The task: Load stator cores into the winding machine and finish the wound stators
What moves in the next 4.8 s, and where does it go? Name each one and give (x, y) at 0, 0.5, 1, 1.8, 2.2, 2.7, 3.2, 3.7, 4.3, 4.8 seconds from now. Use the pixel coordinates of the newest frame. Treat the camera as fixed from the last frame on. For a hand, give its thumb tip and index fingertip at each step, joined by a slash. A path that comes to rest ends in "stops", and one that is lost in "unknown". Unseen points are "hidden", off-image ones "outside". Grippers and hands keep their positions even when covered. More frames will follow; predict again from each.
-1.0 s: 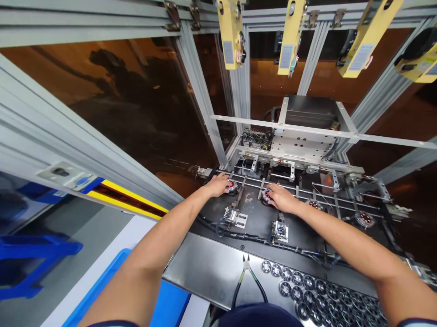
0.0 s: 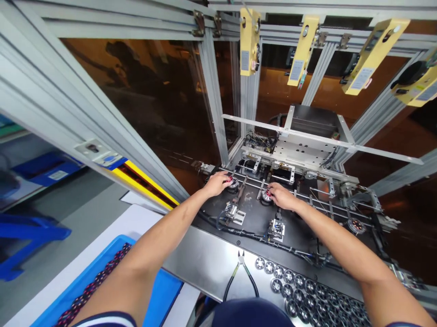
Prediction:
red wound stator: (229, 181) (196, 255) (204, 253) stops
red wound stator: (268, 193) (220, 265) (213, 256) stops
copper wound stator: (309, 209) (309, 209) (309, 209) (307, 210) (307, 210) (325, 231) (314, 247) (190, 268) (196, 264) (196, 264)
copper wound stator: (356, 226) (356, 226) (356, 226) (351, 227) (351, 227) (350, 227) (354, 226) (265, 269) (209, 269) (209, 269)
bare stator core: (260, 263) (260, 263) (260, 263) (260, 263) (260, 263) (260, 263) (260, 263) (259, 264) (258, 266) (254, 275)
left hand: (233, 181)/(233, 177) (201, 259)/(201, 260) (236, 233)/(240, 225) (303, 214)/(308, 211) (306, 214)/(307, 211) (325, 237)/(330, 234) (312, 255)/(326, 239) (196, 272)/(191, 254) (190, 287)/(182, 267) (229, 290)/(229, 272)
right hand: (265, 196)/(264, 190) (222, 271)/(219, 268) (309, 247)/(301, 238) (351, 230)/(349, 222) (350, 230)/(348, 222) (350, 229)/(348, 222) (352, 225)/(352, 222) (279, 280)/(271, 275) (250, 274)/(248, 265) (250, 283)/(250, 274)

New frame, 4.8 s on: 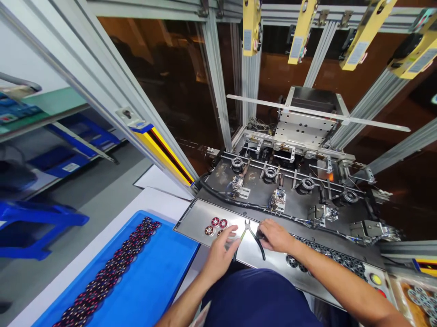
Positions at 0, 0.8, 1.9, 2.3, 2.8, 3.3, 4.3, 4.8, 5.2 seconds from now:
bare stator core: (260, 234) (252, 234) (235, 161) stops
left hand: (240, 238)/(239, 229) (250, 237)/(252, 227) (194, 233)/(185, 230) (197, 233)/(185, 229) (194, 233)/(181, 231) (185, 241)/(169, 238) (275, 254)/(275, 254) (273, 248)/(269, 239) (272, 262)/(274, 246)
right hand: (257, 240)/(257, 233) (260, 241)/(251, 233) (232, 161)/(231, 158) (233, 163)/(233, 160) (233, 165)/(235, 162) (242, 170)/(237, 165) (293, 265)/(290, 248) (277, 251)/(271, 239) (281, 256)/(275, 264)

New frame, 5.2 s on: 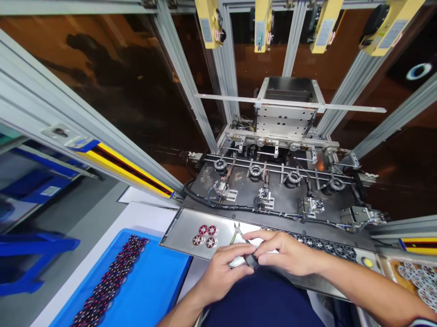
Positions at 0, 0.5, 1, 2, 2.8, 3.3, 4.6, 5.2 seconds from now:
bare stator core: (251, 261) (255, 169) stops
bare stator core: hidden hidden (260, 236) (220, 228) (257, 261) (275, 260) (292, 176) (295, 177)
bare stator core: hidden hidden hidden hidden hidden hidden (265, 241) (245, 254)
left hand: (253, 270)/(255, 252) (256, 247)/(262, 236) (260, 244)/(259, 239) (218, 234)/(220, 224) (254, 269)/(256, 252) (263, 275)/(263, 248) (264, 250)/(264, 239) (248, 264)/(237, 250)
right hand: (258, 264)/(254, 273) (253, 172)/(253, 173) (251, 172)/(250, 167) (266, 174)/(252, 172) (267, 267)/(256, 264) (281, 258)/(278, 263) (292, 180)/(290, 175) (276, 209)/(267, 194)

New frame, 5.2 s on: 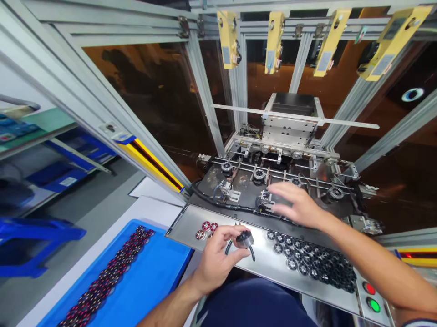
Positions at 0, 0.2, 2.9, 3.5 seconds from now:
bare stator core: (244, 239) (246, 248) (333, 193) (334, 193)
left hand: (247, 249)/(237, 237) (250, 260)/(238, 244) unknown
right hand: (274, 207)/(267, 193) (254, 260)/(239, 237) (335, 202)/(328, 190) (311, 194)/(292, 186)

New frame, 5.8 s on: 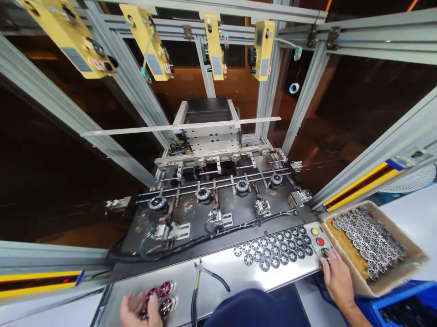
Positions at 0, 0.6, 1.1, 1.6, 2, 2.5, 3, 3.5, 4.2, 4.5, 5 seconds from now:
right hand: (323, 263)/(325, 252) (315, 248)/(317, 238) (314, 248)/(318, 237) (313, 248)/(318, 235) (313, 248)/(318, 236) (315, 248)/(316, 239) (314, 247)/(316, 238) (312, 247)/(316, 239) (314, 249)/(317, 238) stops

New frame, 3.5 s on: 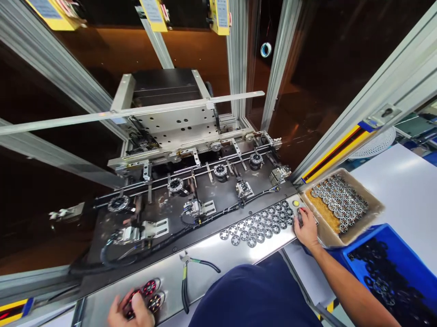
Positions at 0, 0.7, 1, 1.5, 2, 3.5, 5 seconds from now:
left hand: (139, 293)/(116, 295) (137, 294)/(122, 292) stops

